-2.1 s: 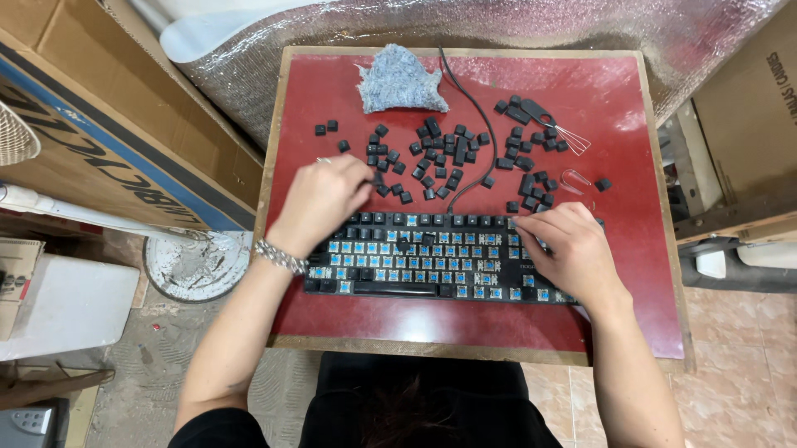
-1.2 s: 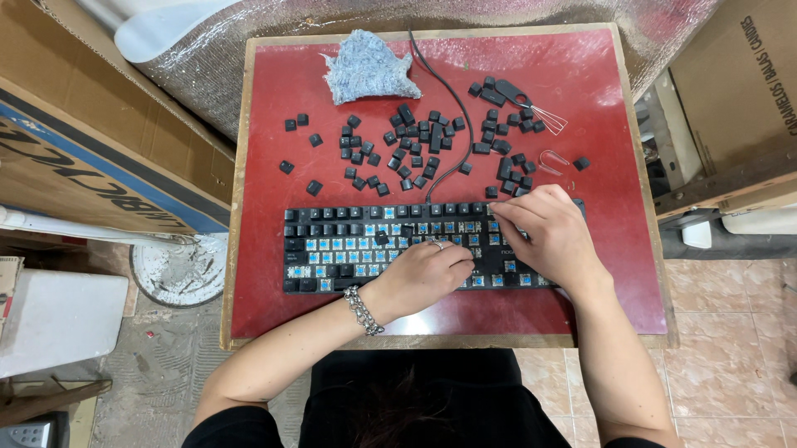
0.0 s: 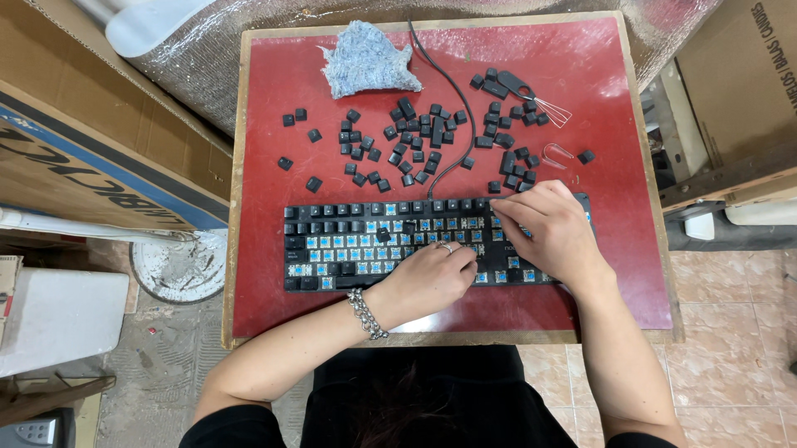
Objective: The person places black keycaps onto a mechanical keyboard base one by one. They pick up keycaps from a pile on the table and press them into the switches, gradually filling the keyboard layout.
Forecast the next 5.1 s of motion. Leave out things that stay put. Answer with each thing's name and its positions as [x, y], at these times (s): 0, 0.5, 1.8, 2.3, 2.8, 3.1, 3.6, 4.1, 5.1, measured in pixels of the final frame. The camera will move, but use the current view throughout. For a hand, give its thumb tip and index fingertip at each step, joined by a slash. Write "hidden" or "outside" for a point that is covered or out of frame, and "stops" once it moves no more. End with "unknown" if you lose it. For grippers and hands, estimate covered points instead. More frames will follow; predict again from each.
wide black Shift keycap: [477, 259] hidden [294, 271] stops
left hand: [469, 276]/[466, 270] [461, 255]/[461, 249] [286, 282]/[289, 276] [285, 286]/[292, 268] [312, 319]/[305, 277] [324, 308]/[305, 274] [312, 300]/[304, 271] [308, 294]/[304, 270] [319, 296]/[306, 274]

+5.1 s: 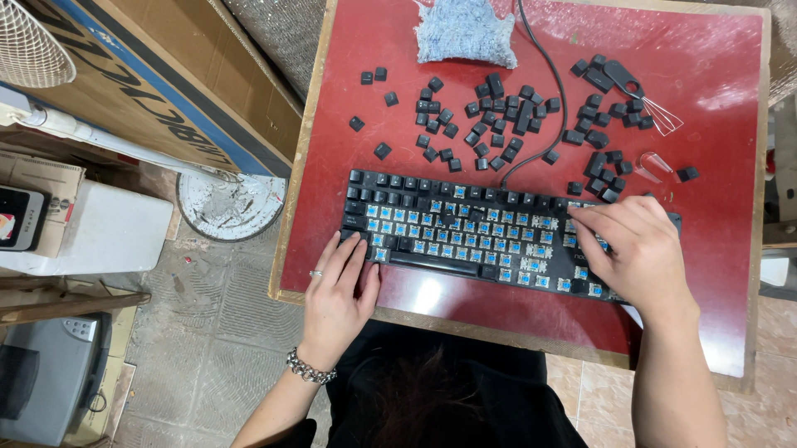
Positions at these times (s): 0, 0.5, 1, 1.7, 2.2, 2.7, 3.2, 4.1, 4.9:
long black Shift keycap: [523, 117] [523, 117] [523, 117] [523, 117] [523, 117] [523, 117] [527, 115] [575, 162] [542, 266]
left hand: [373, 267]/[365, 243] [364, 239]/[350, 235] [367, 240]/[343, 233] [356, 236]/[344, 240] [351, 264]/[355, 258] [344, 282]/[344, 302] [345, 275]/[340, 300] [347, 274]/[343, 296] [521, 316]/[523, 293]
right hand: [577, 219]/[573, 211] [577, 221]/[573, 211] [575, 223]/[572, 216] [575, 223]/[570, 217] [578, 227]/[573, 220] [567, 195]/[563, 187] [519, 121]/[536, 134] [578, 174]/[588, 158] [550, 276]/[548, 259]

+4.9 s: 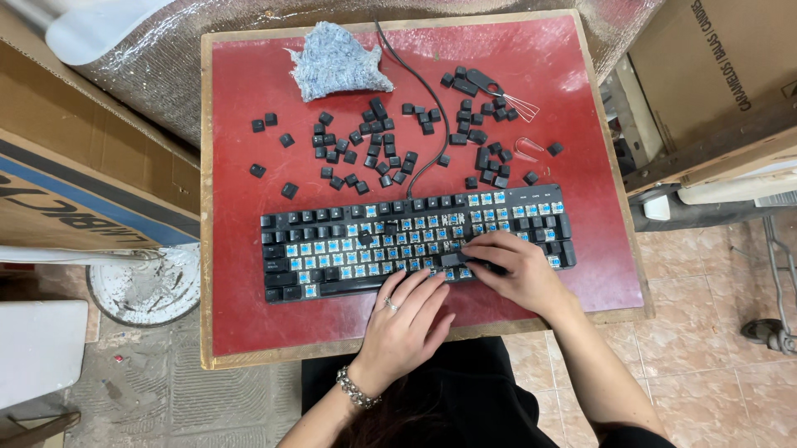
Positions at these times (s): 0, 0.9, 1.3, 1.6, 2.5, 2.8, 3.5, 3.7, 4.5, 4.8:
left hand: [451, 310]/[447, 289] [454, 303]/[445, 296] [452, 300]/[441, 302] [453, 304]/[445, 297] [450, 306]/[444, 297] [450, 306]/[443, 299] [453, 306]/[444, 300] [454, 304]/[442, 302] [350, 309]/[323, 292] [321, 299]/[276, 268]
right hand: [469, 266]/[463, 251] [469, 269]/[461, 261] [470, 267]/[460, 259] [468, 267]/[461, 261] [468, 267]/[464, 257] [469, 268]/[465, 262] [468, 269]/[463, 263] [467, 265]/[464, 262] [486, 284]/[483, 255] [483, 281]/[480, 256]

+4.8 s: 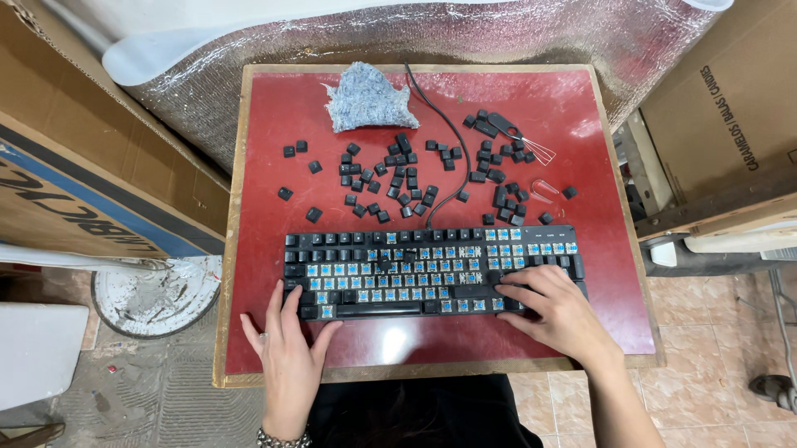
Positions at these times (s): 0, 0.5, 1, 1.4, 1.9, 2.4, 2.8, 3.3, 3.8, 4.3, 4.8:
small black keycap: [446, 154] [446, 154] [448, 151] [445, 157] [443, 161] [493, 174] [559, 261] [552, 271] [549, 271] [549, 271] hidden
left hand: [339, 323]/[299, 289] [327, 336]/[319, 326] [322, 333]/[318, 327] stops
right hand: [500, 317]/[498, 292] [503, 235]/[499, 226] [462, 149]/[443, 152] [445, 166]/[446, 153] [456, 166]/[437, 159] [499, 179]/[491, 170] [566, 266]/[555, 258] [549, 280]/[548, 273] [546, 281]/[542, 272] [554, 285]/[545, 276] [550, 275]/[536, 265]

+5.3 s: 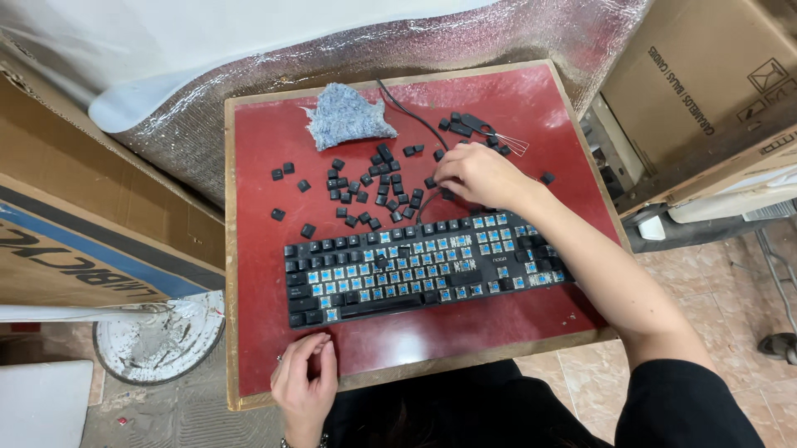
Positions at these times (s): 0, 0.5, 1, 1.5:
right hand: [441, 185]/[437, 181] [436, 187]/[426, 184] [482, 211]/[477, 203] [542, 272]/[539, 265]

